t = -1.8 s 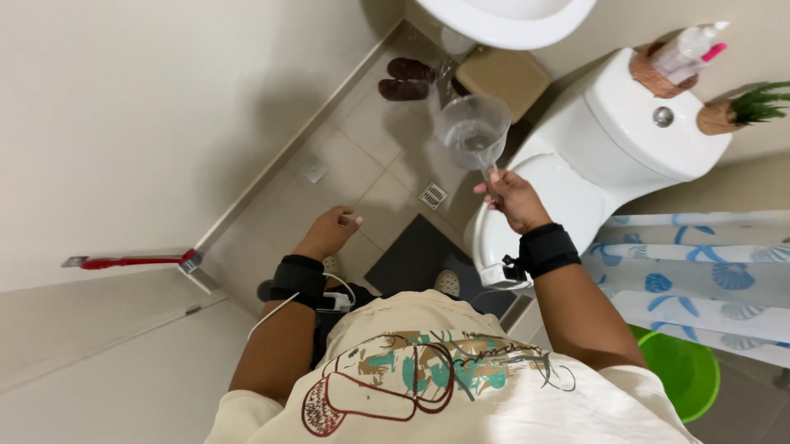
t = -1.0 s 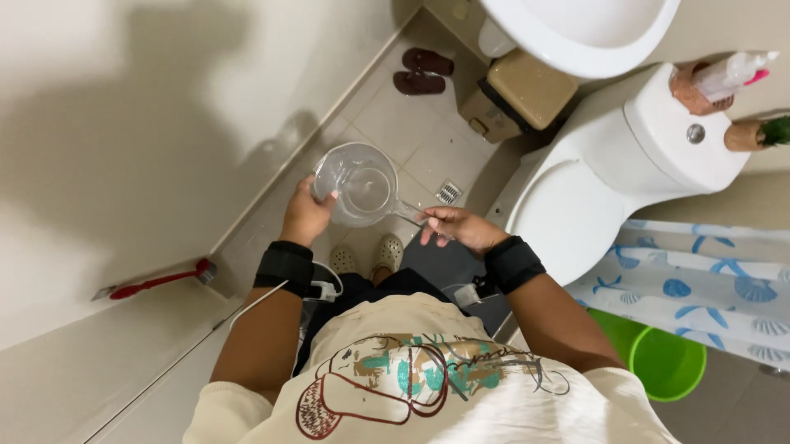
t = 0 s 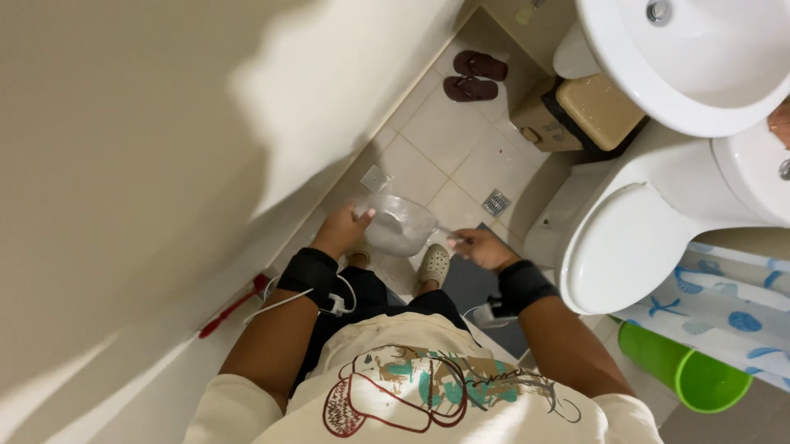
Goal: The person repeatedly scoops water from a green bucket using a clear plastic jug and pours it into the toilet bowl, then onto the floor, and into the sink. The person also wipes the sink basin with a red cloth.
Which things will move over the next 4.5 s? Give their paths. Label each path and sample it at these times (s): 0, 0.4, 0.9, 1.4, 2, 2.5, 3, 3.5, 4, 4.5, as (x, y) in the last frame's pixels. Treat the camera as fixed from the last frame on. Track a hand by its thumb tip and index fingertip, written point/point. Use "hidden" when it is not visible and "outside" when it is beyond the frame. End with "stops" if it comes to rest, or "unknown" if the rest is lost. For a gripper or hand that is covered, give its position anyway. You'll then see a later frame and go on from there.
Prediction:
clear plastic water dipper with handle: (399, 224) (530, 106) (533, 243) (629, 370) outside outside outside (741, 407) (717, 381) (700, 373)
left hand: (372, 214)/(355, 210) (391, 192)/(380, 182) (463, 220)/(450, 203) (588, 325)/(581, 303) (670, 407)/(663, 385) (741, 419)/(730, 400) (771, 427)/(760, 409) (741, 426)/(730, 412) (716, 426)/(700, 413) (705, 412)/(692, 401)
right hand: (451, 243)/(449, 236) (571, 157)/(561, 164) (545, 286)/(547, 286) (614, 414)/(615, 422) outside outside outside (734, 424)/(728, 426) (711, 403)/(709, 398) (714, 399)/(695, 400)

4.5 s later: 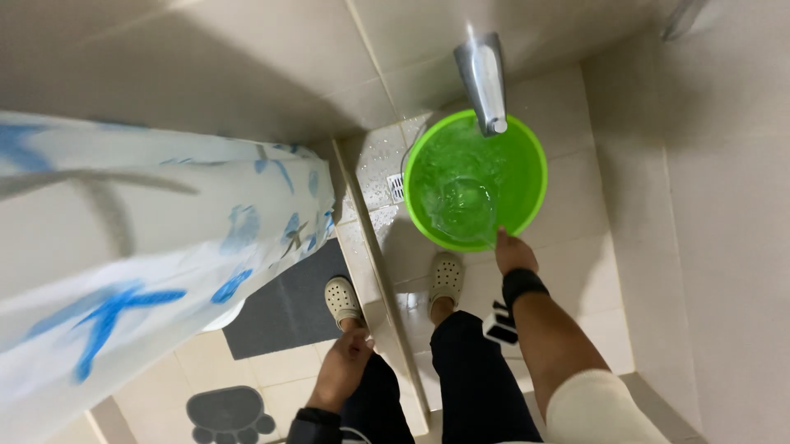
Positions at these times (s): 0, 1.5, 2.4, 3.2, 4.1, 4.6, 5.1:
clear plastic water dipper with handle: (467, 207) outside outside outside outside outside outside
left hand: (370, 341)/(364, 331) outside outside outside outside outside outside
right hand: (502, 227)/(503, 239) outside outside outside outside outside outside

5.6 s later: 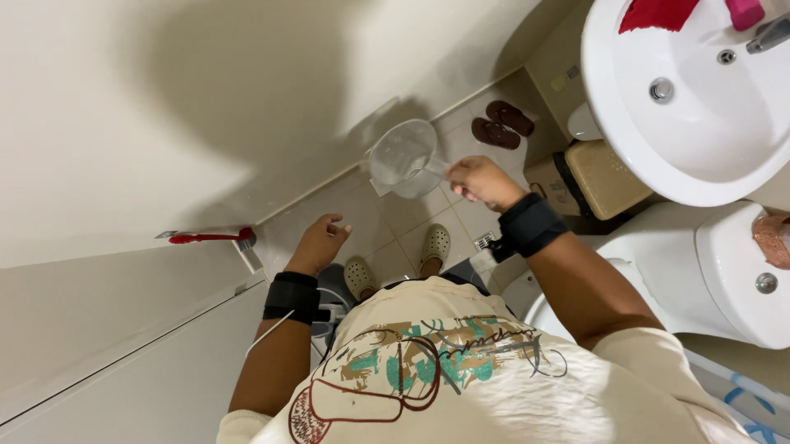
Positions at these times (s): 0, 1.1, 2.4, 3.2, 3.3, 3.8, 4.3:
clear plastic water dipper with handle: (406, 159) (401, 134) (421, 239) (531, 219) (548, 230) (583, 266) (564, 320)
left hand: (350, 229)/(340, 218) (310, 261)/(302, 250) (326, 257)/(320, 245) (393, 201)/(384, 193) (402, 196)/(393, 187) (470, 170)/(463, 158) (475, 170)/(473, 160)
right hand: (447, 173)/(447, 181) (431, 157)/(436, 170) (441, 231)/(440, 239) (540, 221)/(535, 223) (562, 229)/(557, 234) (596, 279)/(591, 282) (570, 342)/(562, 342)

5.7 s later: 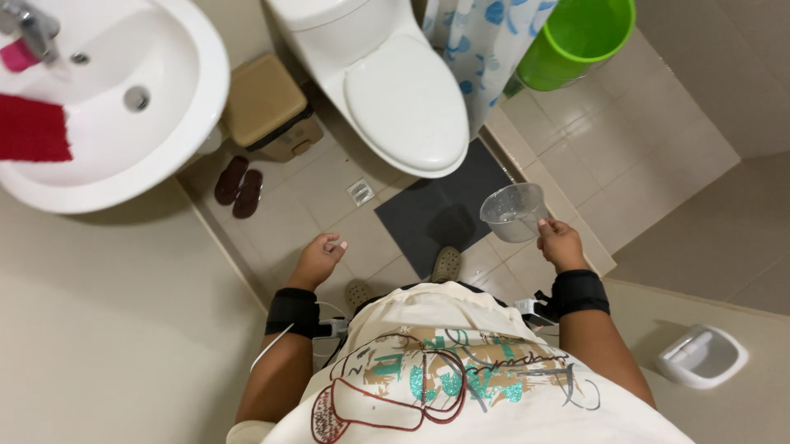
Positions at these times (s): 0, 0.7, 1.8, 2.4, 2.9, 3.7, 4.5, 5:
clear plastic water dipper with handle: (513, 212) (545, 188) (667, 140) (683, 110) (757, 26) outside outside (621, 6)
left hand: (346, 246)/(338, 237) (399, 199)/(388, 192) (501, 137)/(485, 135) (539, 97)/(524, 97) (582, 29)/(570, 27) (578, 35)/(558, 38) outside outside
right hand: (542, 221)/(540, 222) (576, 195)/(568, 205) (702, 156)/(687, 163) (713, 121)/(697, 130) (788, 45)/(768, 57) (667, 8)/(663, 10) outside (640, 21)/(638, 21)

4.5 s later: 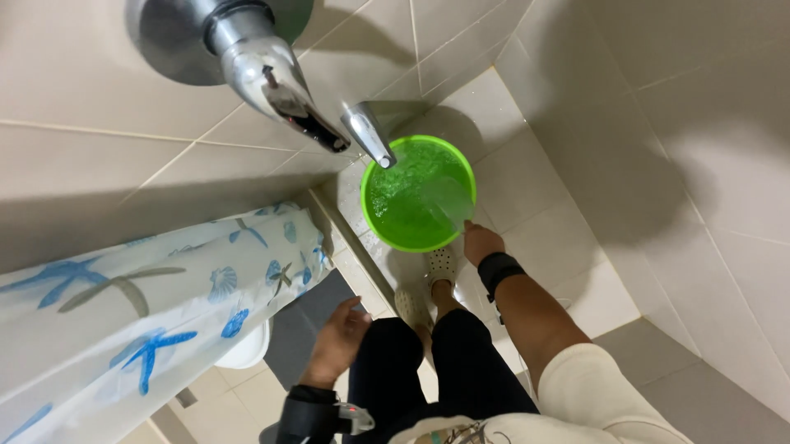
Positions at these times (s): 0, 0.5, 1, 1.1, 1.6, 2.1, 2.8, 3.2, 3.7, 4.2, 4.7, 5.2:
clear plastic water dipper with handle: (446, 201) (445, 205) (417, 221) (411, 229) (424, 180) (489, 205) (438, 212) (422, 208) (553, 201) (529, 269) (421, 206) (416, 216)
left hand: (368, 318)/(360, 301) (404, 312)/(397, 298) (365, 325)/(359, 311) (357, 329)/(350, 314) (327, 354)/(324, 335) (337, 345)/(334, 327) (347, 328)/(343, 314) (348, 319)/(346, 306) (360, 308)/(358, 291) (364, 319)/(362, 301) (353, 322)/(352, 308) (353, 322)/(351, 310)
right hand: (466, 234)/(466, 220) (455, 238)/(465, 225) (437, 232)/(457, 248) (429, 241)/(452, 261) (440, 197)/(436, 207) (492, 234)/(491, 233) (429, 235)/(437, 239) (442, 222)/(436, 230) (555, 232)/(542, 227) (526, 279)/(512, 280) (429, 233)/(433, 237) (425, 237)/(432, 240)

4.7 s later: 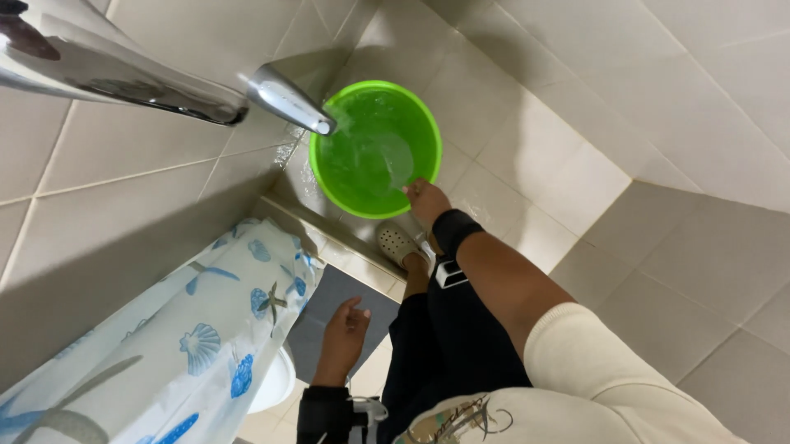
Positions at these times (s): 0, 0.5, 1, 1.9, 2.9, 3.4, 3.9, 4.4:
clear plastic water dipper with handle: (385, 160) (383, 174) (427, 205) (409, 140) (578, 158) (611, 270) (426, 175) (414, 155)
left hand: (368, 312)/(360, 298) (368, 312)/(361, 300) (402, 285)/(391, 274) (412, 298)/(401, 287) (446, 251)/(435, 234) (440, 243)/(431, 222) (395, 263)/(386, 244) (365, 257)/(360, 244)
right hand: (406, 186)/(412, 188) (403, 192)/(411, 192) (463, 206)/(468, 205) (435, 175)/(436, 170) (595, 196)/(574, 198) (619, 268)/(603, 265) (446, 229)/(446, 227) (423, 203)/(426, 197)

